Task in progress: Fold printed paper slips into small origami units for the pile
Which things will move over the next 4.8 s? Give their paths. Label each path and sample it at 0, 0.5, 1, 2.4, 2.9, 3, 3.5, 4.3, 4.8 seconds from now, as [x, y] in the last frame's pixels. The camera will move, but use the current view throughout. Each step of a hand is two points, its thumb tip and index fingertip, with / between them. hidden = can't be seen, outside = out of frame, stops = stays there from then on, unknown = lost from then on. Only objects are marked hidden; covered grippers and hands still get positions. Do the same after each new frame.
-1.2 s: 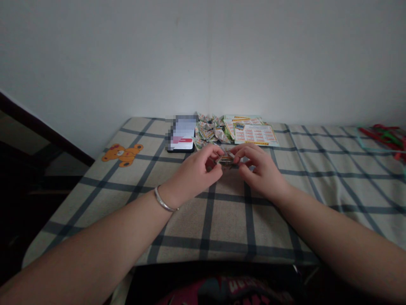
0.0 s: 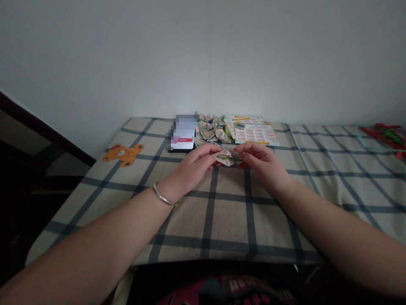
left hand: [217, 157]/[225, 154] [223, 165]/[229, 154] [223, 167]/[231, 155] [220, 165]/[228, 151] [218, 160]/[232, 155] [218, 159]/[230, 155] [219, 159]/[224, 161] [222, 166]/[221, 166] [221, 163]/[218, 164]
right hand: [239, 155]/[234, 154] [230, 168]/[228, 161] [232, 167]/[232, 164] [234, 162]/[230, 159] [232, 164]/[229, 164] [232, 164]/[230, 163] [227, 171]/[231, 162] [229, 170]/[232, 163] [229, 165]/[237, 165]

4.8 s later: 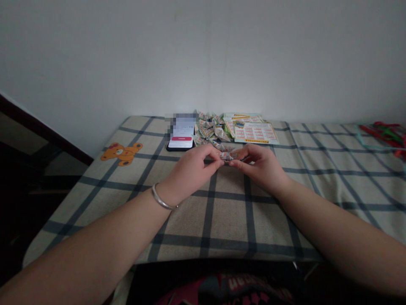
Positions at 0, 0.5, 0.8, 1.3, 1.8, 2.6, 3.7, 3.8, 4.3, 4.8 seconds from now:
small folded paper origami unit: [226, 158] [222, 159] [221, 159] [221, 162] [222, 167] [223, 165] [224, 164] [224, 165] [225, 168] [226, 164]
left hand: [221, 162]/[218, 163] [223, 161]/[219, 154] [223, 163]/[225, 154] [227, 166]/[226, 163] [226, 170]/[223, 172] [214, 165]/[209, 169] [218, 167]/[214, 167] [219, 168]/[215, 168] [221, 170]/[217, 172] [218, 165]/[217, 168]
right hand: [229, 163]/[237, 163] [227, 162]/[237, 162] [226, 165]/[228, 158] [226, 165]/[230, 166] [227, 170]/[231, 173] [228, 167]/[229, 169] [231, 164]/[232, 165] [229, 166]/[231, 167] [227, 171]/[231, 172] [231, 167]/[232, 168]

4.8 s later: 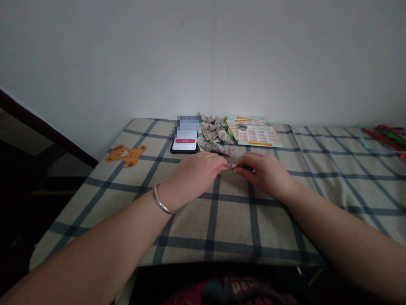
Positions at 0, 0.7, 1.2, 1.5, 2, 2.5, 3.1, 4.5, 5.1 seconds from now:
small folded paper origami unit: [230, 166] [228, 162] [228, 153] [235, 140] [230, 147] stops
printed paper slip with green border: [259, 136] [259, 136] [259, 136] [259, 136] [259, 136] [259, 136] [257, 134] [254, 130] [248, 150]
left hand: [222, 167]/[221, 171] [214, 161]/[210, 166] [213, 158]/[206, 162] [215, 161]/[211, 165] [220, 170]/[216, 173] [221, 171]/[217, 173] [221, 171]/[217, 173] [221, 172]/[218, 173] [212, 164]/[214, 150]
right hand: [235, 170]/[236, 171] [240, 164]/[244, 167] [245, 156]/[245, 158] [252, 146]/[253, 146] [247, 151]/[243, 148] [257, 145]/[253, 138] [256, 143]/[256, 140] [262, 143]/[263, 145] [264, 161]/[265, 163]

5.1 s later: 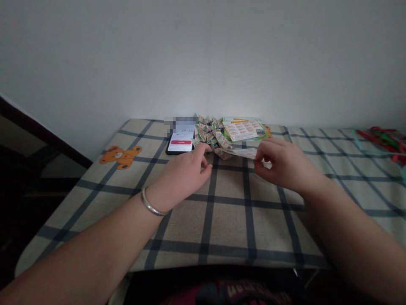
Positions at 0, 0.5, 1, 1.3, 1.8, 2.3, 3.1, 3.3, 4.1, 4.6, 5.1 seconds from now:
printed paper slip with green border: [241, 152] [238, 171] [236, 173] [235, 174] [235, 171] [233, 177] [230, 178] [232, 181] [230, 178] stops
left hand: [207, 166]/[209, 152] [213, 168]/[219, 167] [214, 180]/[216, 183] [212, 183]/[215, 186] [216, 183]/[215, 186] [222, 190]/[222, 194] [214, 172]/[221, 164] [214, 176]/[222, 170] [222, 179]/[227, 169] [223, 180]/[226, 177] [222, 180]/[225, 177]
right hand: [259, 163]/[260, 165] [261, 188]/[257, 190] [259, 190]/[248, 191] [255, 190]/[241, 189] [252, 193]/[245, 191] [253, 189]/[241, 192] [249, 185]/[241, 187] [251, 189]/[241, 192] [238, 172]/[242, 173] [236, 168]/[237, 165] [234, 171]/[238, 165]

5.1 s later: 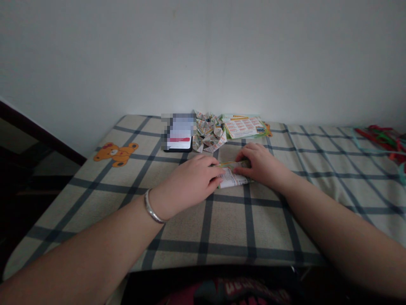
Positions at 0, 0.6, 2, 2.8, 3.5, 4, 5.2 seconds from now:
printed paper slip with green border: [231, 175] [230, 178] [226, 172] [224, 174] [224, 176] [225, 175] [224, 165]
left hand: [221, 179]/[224, 175] [219, 178]/[222, 175] [216, 163]/[223, 156] [215, 164]/[225, 158] [219, 163]/[227, 160] [219, 162]/[228, 157] [215, 155]/[219, 147]
right hand: [234, 169]/[238, 163] [234, 169]/[239, 168] [233, 163]/[240, 159] [233, 162]/[240, 162] [231, 164]/[237, 156] [231, 161]/[238, 157] [234, 162]/[241, 154]

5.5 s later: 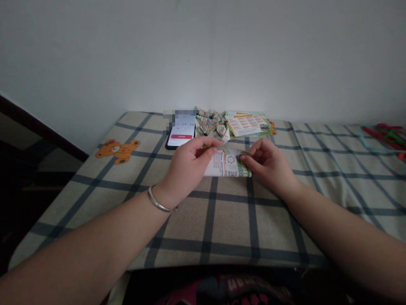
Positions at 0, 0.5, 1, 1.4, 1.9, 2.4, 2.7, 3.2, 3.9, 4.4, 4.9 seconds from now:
left hand: [216, 150]/[221, 145] [215, 147]/[218, 141] [219, 152]/[224, 150] [214, 148]/[218, 141] [213, 148]/[216, 142] [216, 151]/[216, 145] [218, 153]/[218, 147] [215, 160]/[217, 159] [212, 162]/[215, 161] [214, 167]/[216, 168] [211, 173]/[215, 174]
right hand: [240, 158]/[250, 155] [240, 157]/[242, 151] [245, 152]/[246, 148] [243, 155]/[241, 146] [242, 156]/[241, 150] [242, 154]/[243, 147] [241, 154]/[243, 150] [237, 160]/[235, 157] [237, 161]/[234, 160] [238, 163]/[229, 167] [232, 172]/[230, 169]

